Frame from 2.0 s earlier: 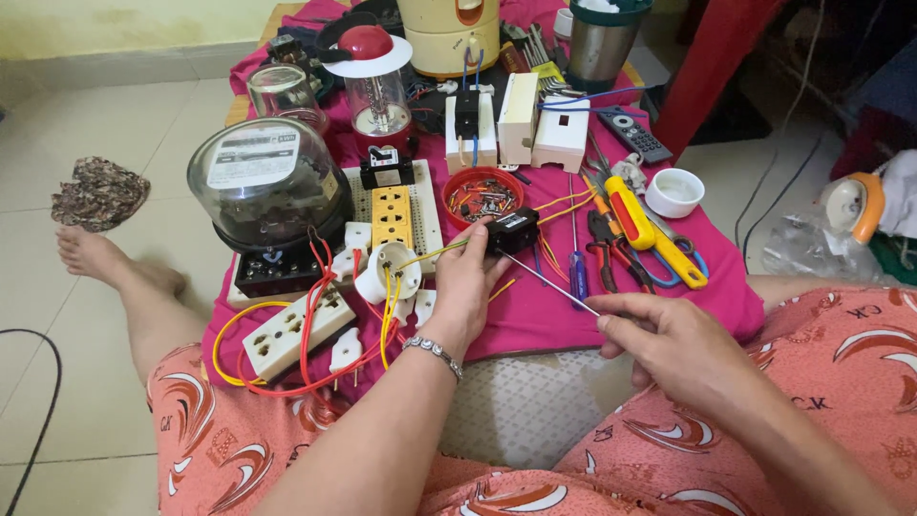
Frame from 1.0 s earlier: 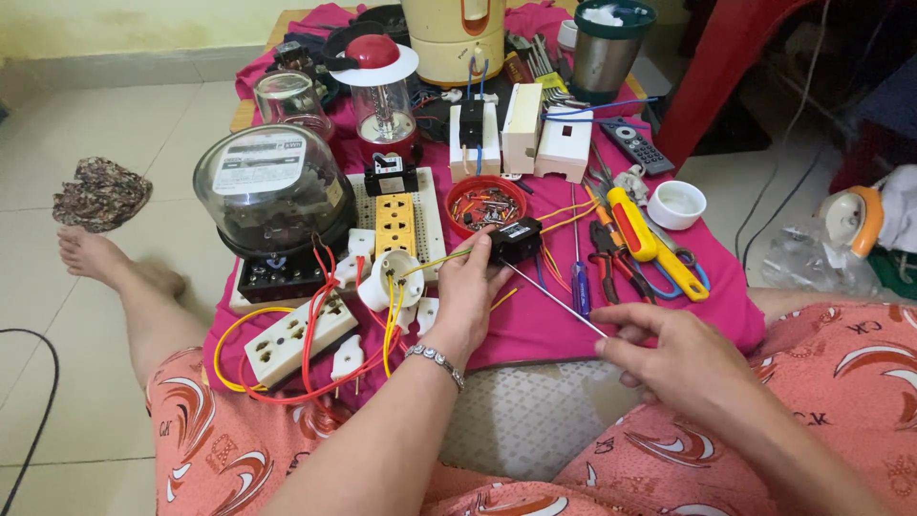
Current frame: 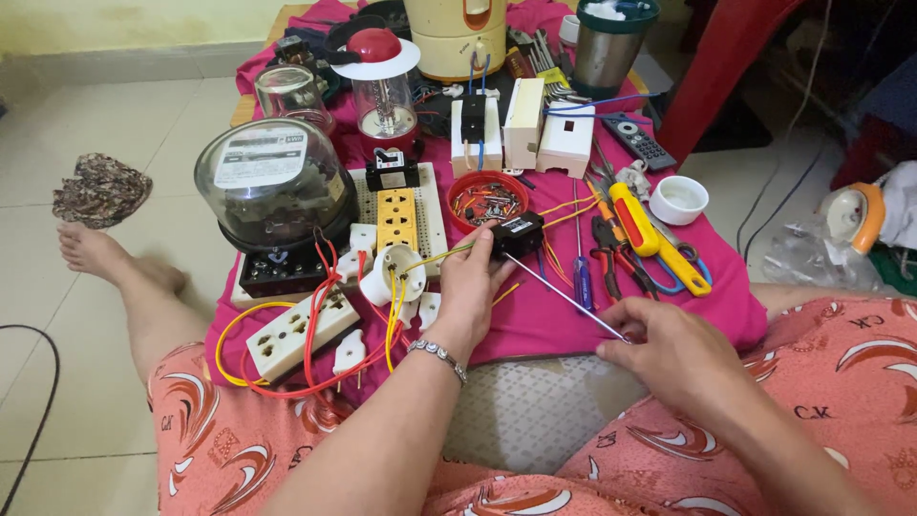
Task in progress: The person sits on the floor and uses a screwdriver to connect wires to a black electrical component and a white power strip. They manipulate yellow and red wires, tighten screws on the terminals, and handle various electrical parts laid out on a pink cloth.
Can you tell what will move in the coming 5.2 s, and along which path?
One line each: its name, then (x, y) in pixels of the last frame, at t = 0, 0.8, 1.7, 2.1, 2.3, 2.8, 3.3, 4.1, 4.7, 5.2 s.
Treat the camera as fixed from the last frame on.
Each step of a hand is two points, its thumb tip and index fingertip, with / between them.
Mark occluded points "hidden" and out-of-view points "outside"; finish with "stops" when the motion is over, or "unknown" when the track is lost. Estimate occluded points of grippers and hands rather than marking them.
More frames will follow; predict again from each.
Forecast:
black circuit breaker with yellow wires: (517, 234) (511, 218) (538, 221) (530, 223) (529, 224) (529, 224) (527, 224) (520, 227) (516, 226) (508, 217)
long red-handled screwdriver: (593, 318) (556, 240) (583, 230) (574, 229) (573, 229) (572, 230) (572, 230) (565, 230) stops
short yellow wire: (506, 294) (506, 294) (501, 265) (499, 251) (501, 251) (502, 251) (501, 252) (487, 258) (471, 256) (436, 243)
left hand: (485, 235)/(495, 220) (499, 228)/(492, 209) (506, 271)/(501, 272) (502, 260)/(496, 257) (495, 263)/(494, 260) (498, 264)/(503, 259) (501, 265)/(504, 259) (494, 261)/(497, 257) (483, 265)/(484, 231) (476, 228)/(472, 219)
right hand: (607, 352)/(605, 334) (517, 214)/(525, 205) (563, 202)/(554, 217) (552, 206)/(545, 218) (548, 205)/(541, 218) (549, 206)/(541, 220) (545, 204)/(542, 221) (533, 211)/(537, 214) (529, 207)/(538, 211) (525, 197)/(538, 212)

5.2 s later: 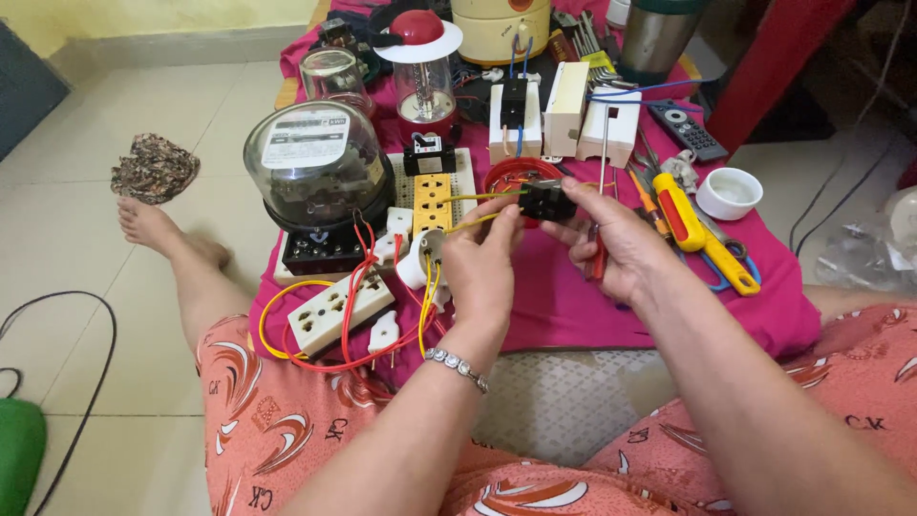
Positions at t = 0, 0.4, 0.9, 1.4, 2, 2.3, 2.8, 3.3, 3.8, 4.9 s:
long red-handled screwdriver: (600, 209) (592, 209) (600, 195) (600, 193) (615, 267) (638, 296) (630, 302) (624, 296) stops
left hand: (513, 209)/(509, 201) (500, 216)/(510, 217) (511, 199)/(518, 205) (522, 198)/(528, 199) (522, 200)/(522, 197) (522, 207)/(527, 201) stops
right hand: (565, 179)/(578, 195) (551, 190)/(570, 199) (554, 181)/(580, 189) (560, 183)/(590, 190) (626, 301)/(614, 259) (647, 325)/(637, 293) (641, 329)/(633, 302) (638, 321)/(625, 300) (640, 306)/(627, 301) (633, 325)/(628, 317)

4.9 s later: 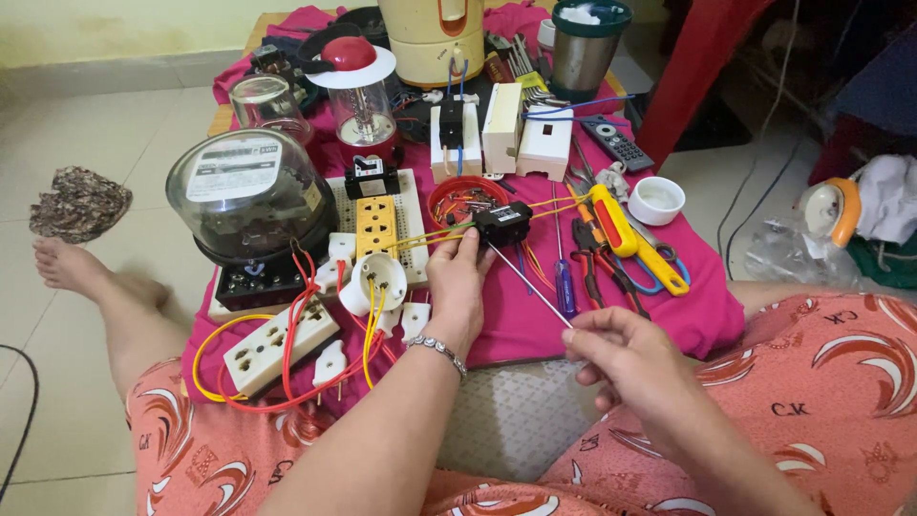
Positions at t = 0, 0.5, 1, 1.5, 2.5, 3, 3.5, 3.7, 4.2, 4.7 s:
right hand: (573, 339)/(569, 332) (573, 337)/(567, 336) (574, 338)/(566, 328) (569, 343)/(564, 330) (574, 320)/(554, 313) (573, 335)/(567, 324) (570, 338)/(562, 321) (571, 338)/(564, 320) (584, 314)/(569, 325) (590, 317)/(569, 321)

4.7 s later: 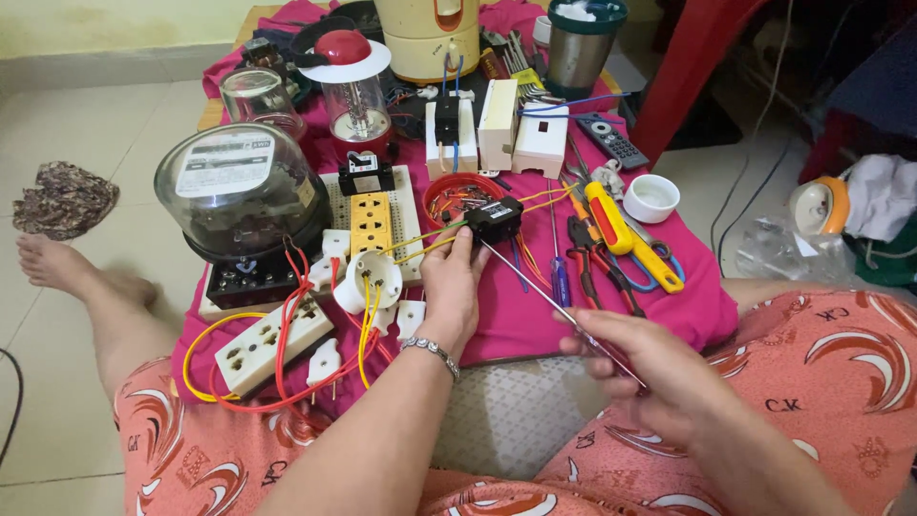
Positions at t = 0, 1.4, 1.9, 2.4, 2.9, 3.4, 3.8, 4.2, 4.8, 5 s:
black circuit breaker with yellow wires: (494, 221) (494, 223) (496, 224) (496, 224) (484, 212) (471, 199) (489, 199) (526, 221) (519, 217) (522, 210)
long red-handled screwdriver: (566, 317) (558, 311) (563, 312) (565, 312) (584, 316) (550, 251) (505, 234) stops
short yellow wire: (424, 249) (426, 253) (427, 253) (428, 251) (430, 240) (395, 242) (408, 250) (430, 249) stops
left hand: (461, 231)/(467, 223) (461, 235)/(468, 228) (462, 236)/(469, 227) (464, 235)/(469, 226) (452, 228)/(455, 219) (434, 213)/(444, 216) (448, 215)/(462, 220) (479, 227)/(484, 234) (475, 229)/(480, 231) (483, 229)/(486, 228)
right hand: (585, 315)/(564, 318) (565, 333)/(544, 305) (575, 325)/(547, 303) (585, 314)/(554, 301) (601, 324)/(565, 298) (548, 270)/(552, 243) (563, 195)/(550, 213) (591, 189)/(580, 203) (525, 212)/(523, 240) (522, 211)/(523, 233)

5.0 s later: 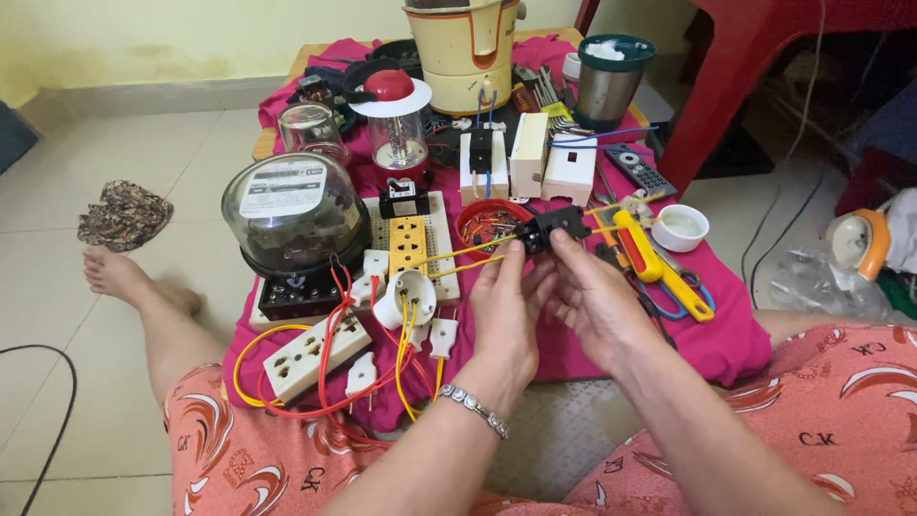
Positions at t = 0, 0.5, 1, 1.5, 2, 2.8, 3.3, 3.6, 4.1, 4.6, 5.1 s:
black circuit breaker with yellow wires: (552, 229) (600, 218) (574, 232) (569, 233) (539, 236) (517, 225) (485, 218) (464, 219) stops
short yellow wire: (464, 267) (528, 262) (561, 313) (563, 316) (561, 322) (558, 317) (535, 292) (519, 282) (516, 280) (516, 282) (511, 287)
left hand: (515, 246)/(517, 246) (562, 257)/(584, 307) (550, 269)/(549, 265) (551, 259)/(548, 265) (540, 243)/(538, 258) (528, 239)/(519, 244) (495, 233)/(487, 238) (478, 230)/(472, 240) (469, 229)/(458, 239) stops
right hand: (553, 230)/(553, 251) (596, 215)/(604, 224) (585, 227)/(580, 232) (576, 226)/(570, 238) (550, 240)/(539, 250) (537, 272)/(532, 271) (524, 296)/(517, 304) (534, 302)/(521, 302) (536, 307)/(521, 304) (536, 309)/(526, 296) (528, 322)/(513, 313)

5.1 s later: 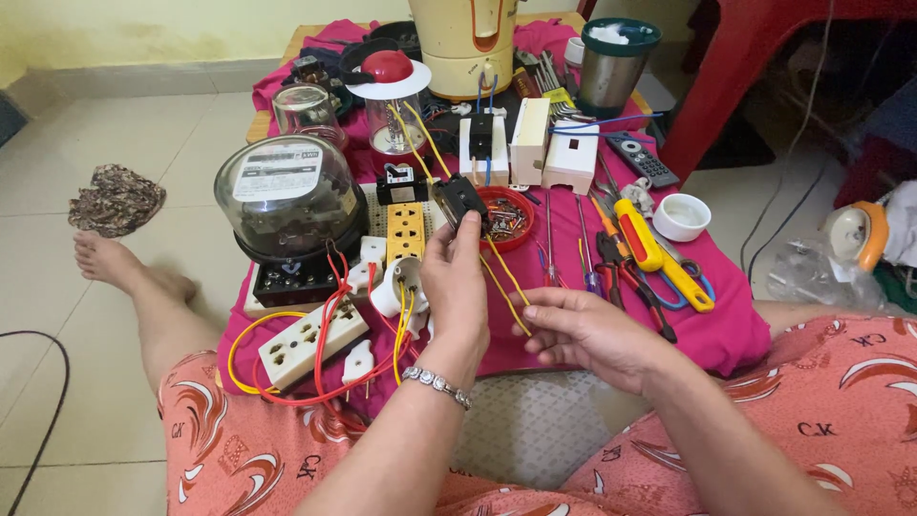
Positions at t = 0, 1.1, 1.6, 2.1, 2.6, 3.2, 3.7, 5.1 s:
black circuit breaker with yellow wires: (461, 205) (459, 206) (474, 199) (478, 194) (480, 195) (482, 193) (514, 165) (499, 111)
short yellow wire: (510, 277) (511, 272) (515, 263) (520, 258) (522, 258) (524, 258) (543, 230) (507, 150)
left hand: (474, 216)/(462, 226) (475, 219)/(460, 227) (471, 207)/(469, 217) (470, 211)/(473, 217) (474, 214)/(478, 223) (475, 217)/(477, 228) (497, 239)/(505, 243) (527, 290)/(524, 289)
right hand: (527, 313)/(512, 303) (530, 301)/(518, 297) (528, 304)/(517, 297) (532, 297)/(518, 288) (534, 295)/(520, 286) (533, 293)/(520, 284) (546, 269)/(535, 257) (500, 169)/(498, 170)

